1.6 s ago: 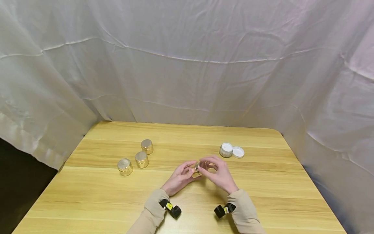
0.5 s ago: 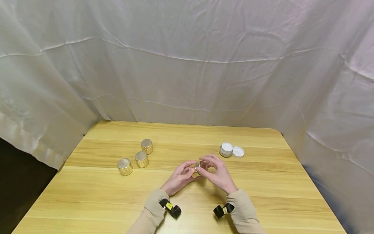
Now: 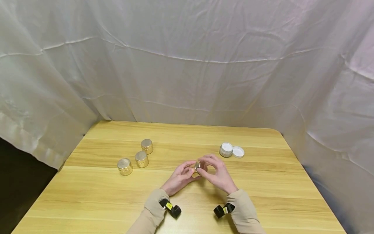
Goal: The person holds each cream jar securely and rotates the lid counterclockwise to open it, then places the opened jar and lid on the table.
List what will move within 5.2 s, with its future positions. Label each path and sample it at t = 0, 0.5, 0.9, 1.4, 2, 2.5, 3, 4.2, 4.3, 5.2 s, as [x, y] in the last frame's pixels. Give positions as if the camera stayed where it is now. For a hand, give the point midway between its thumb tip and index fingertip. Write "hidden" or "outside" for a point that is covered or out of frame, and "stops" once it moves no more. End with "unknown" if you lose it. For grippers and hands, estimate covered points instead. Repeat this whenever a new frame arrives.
gold lid with white lining: [202, 166] [202, 166] [201, 166] [201, 166] [201, 166] [201, 166] [201, 166] [207, 162] [208, 162] [210, 161]
right hand: [199, 165] [199, 166] [199, 164] [199, 165] [200, 165] [199, 167] [198, 165] [210, 163] [210, 164] [211, 159]

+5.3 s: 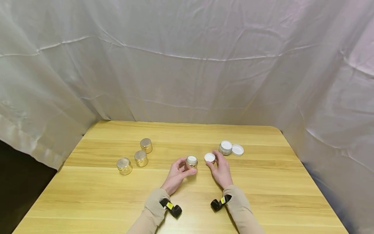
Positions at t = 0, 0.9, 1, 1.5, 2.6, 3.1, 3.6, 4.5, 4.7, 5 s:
gold cream jar: [192, 163] [192, 164] [192, 163] [188, 160] [196, 148] stops
gold lid with white lining: [210, 158] [209, 149] stops
left hand: [195, 165] [196, 165] [196, 165] [191, 161] [199, 147] [199, 146] [198, 147] [160, 155] [157, 154] [151, 148]
right hand: [211, 156] [212, 147] [211, 146] [212, 150] [211, 160] stops

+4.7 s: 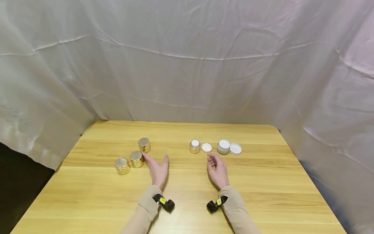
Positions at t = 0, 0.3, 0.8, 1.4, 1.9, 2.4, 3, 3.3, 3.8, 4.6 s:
gold cream jar with lid: [144, 145] [144, 145] [145, 144] [158, 153] [175, 159] [186, 162] [190, 162] [192, 163] [193, 166] [192, 167]
left hand: [155, 153] [149, 147] [145, 142] [158, 150] [175, 156] [189, 162] [189, 159] [190, 159] [192, 162] [193, 162]
right hand: [209, 159] [209, 159] [209, 160] [209, 160] [209, 160] [211, 158] [209, 158] [207, 161] [196, 165] [193, 166]

